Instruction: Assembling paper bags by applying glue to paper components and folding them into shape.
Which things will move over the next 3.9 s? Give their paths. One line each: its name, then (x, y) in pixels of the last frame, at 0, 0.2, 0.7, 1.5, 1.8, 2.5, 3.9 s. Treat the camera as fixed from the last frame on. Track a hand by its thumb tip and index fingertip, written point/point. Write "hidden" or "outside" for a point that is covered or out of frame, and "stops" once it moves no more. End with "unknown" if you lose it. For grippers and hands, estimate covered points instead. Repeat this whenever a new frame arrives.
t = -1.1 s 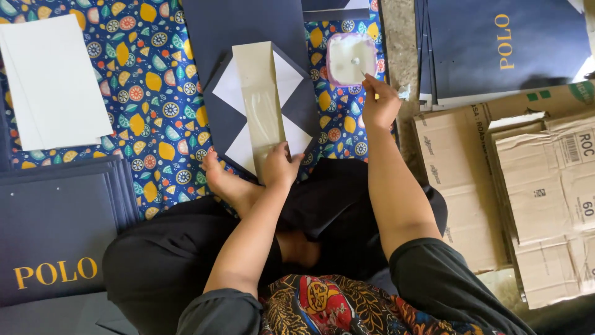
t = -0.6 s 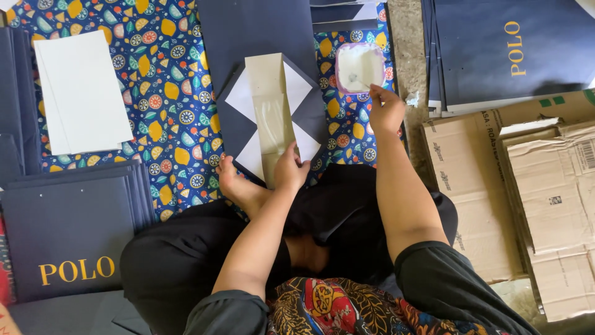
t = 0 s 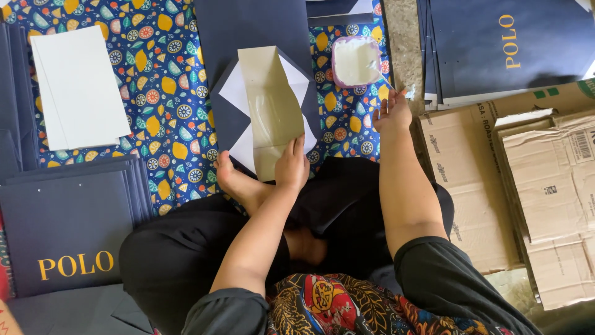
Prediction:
small glue brush: (384, 79) (380, 78) (281, 126) (298, 101) (304, 109) (310, 127) (311, 135)
left hand: (301, 155)/(302, 134) (301, 155)/(302, 135) (312, 161)/(312, 143) (321, 169)/(316, 145) (314, 163)/(314, 141) (314, 164)/(316, 138) (323, 169)/(320, 138)
right hand: (405, 95)/(396, 92) (404, 93)/(396, 92) (286, 138)/(289, 140) (296, 110)/(301, 115) (306, 120)/(309, 120) (311, 123)/(314, 123) (315, 129)/(315, 129)

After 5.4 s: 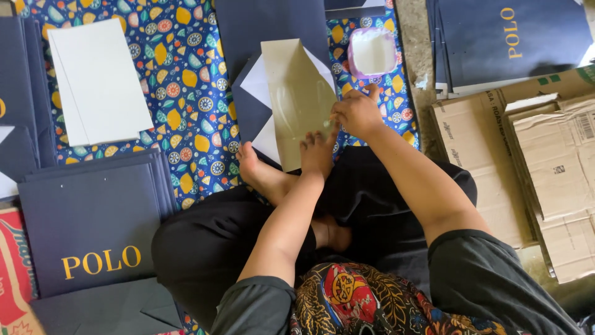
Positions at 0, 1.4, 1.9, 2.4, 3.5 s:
navy paper bag with folded base: (282, 84) (276, 73) (278, 80) (278, 70) (286, 71)
small glue brush: (333, 120) (379, 56) stops
left hand: (337, 157)/(335, 124) (264, 102)/(254, 83) (267, 104)/(252, 84) (264, 100)/(250, 81) (261, 143)/(229, 130)
right hand: (335, 112)/(336, 111) (304, 97)/(303, 80) (308, 116)/(306, 87) (306, 133)/(308, 96) (369, 76)/(367, 60)

